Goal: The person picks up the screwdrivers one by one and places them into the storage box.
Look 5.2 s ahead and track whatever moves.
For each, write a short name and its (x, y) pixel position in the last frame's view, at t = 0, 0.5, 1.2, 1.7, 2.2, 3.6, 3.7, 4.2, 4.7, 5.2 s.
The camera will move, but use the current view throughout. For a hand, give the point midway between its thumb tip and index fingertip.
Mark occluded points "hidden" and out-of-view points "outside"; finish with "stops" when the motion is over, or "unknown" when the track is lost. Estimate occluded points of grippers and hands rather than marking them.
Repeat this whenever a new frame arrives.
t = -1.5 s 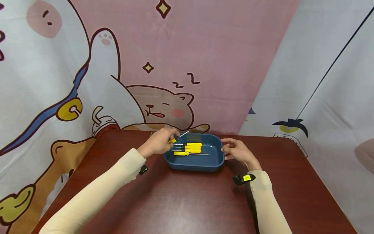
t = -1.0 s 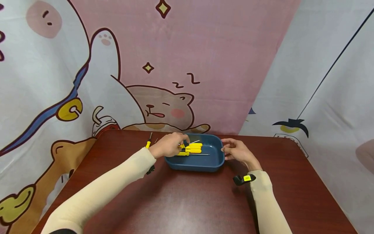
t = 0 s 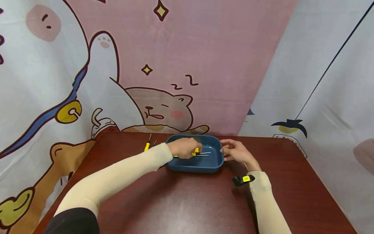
yellow-handled screwdriver: (194, 154) (197, 157) (201, 158) (202, 157) (199, 158) stops
left hand: (200, 155) (204, 157) (208, 159) (207, 159) (206, 157) (209, 152) (208, 151) (199, 141) (184, 131) (168, 130)

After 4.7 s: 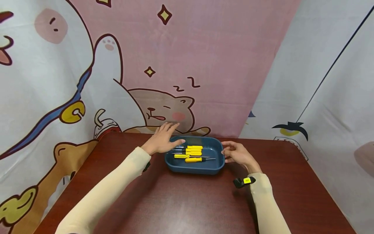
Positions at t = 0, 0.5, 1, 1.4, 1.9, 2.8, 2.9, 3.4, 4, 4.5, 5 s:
yellow-handled screwdriver: (149, 148) (149, 148) (149, 148) (149, 148) (147, 148) (146, 148) (146, 148) (145, 146) (148, 144) (152, 142) (156, 140)
left hand: (185, 132) (170, 131) (160, 135) (155, 141) (154, 144) (154, 145) (153, 145) (153, 143) (154, 141) (156, 141) (160, 139)

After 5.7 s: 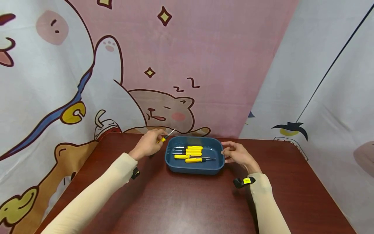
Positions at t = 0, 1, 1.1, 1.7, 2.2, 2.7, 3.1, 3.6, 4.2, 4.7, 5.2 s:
yellow-handled screwdriver: (163, 140) (178, 146) (180, 146) (188, 152) (193, 156) (195, 161) (194, 164) (193, 164) stops
left hand: (169, 139) (184, 146) (186, 147) (195, 152) (199, 157) (201, 163) (201, 166) (200, 166) (200, 165) (203, 163) (207, 157)

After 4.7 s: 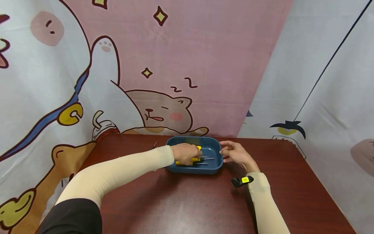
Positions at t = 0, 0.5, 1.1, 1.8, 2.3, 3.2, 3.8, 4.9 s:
left hand: (201, 163) (205, 156) (204, 146) (184, 130) (168, 130) (158, 145) (158, 150) (155, 150)

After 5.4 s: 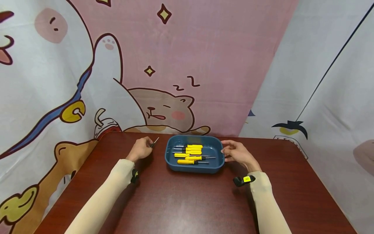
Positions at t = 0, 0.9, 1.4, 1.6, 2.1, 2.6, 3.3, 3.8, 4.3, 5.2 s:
black-handled screwdriver: (152, 145) (155, 139) (160, 137) (162, 137) (172, 139) (184, 143) (199, 152) (205, 156) (207, 161) (208, 165)
left hand: (155, 147) (159, 141) (164, 138) (167, 138) (175, 140) (186, 144) (203, 154) (208, 158) (210, 163) (211, 166)

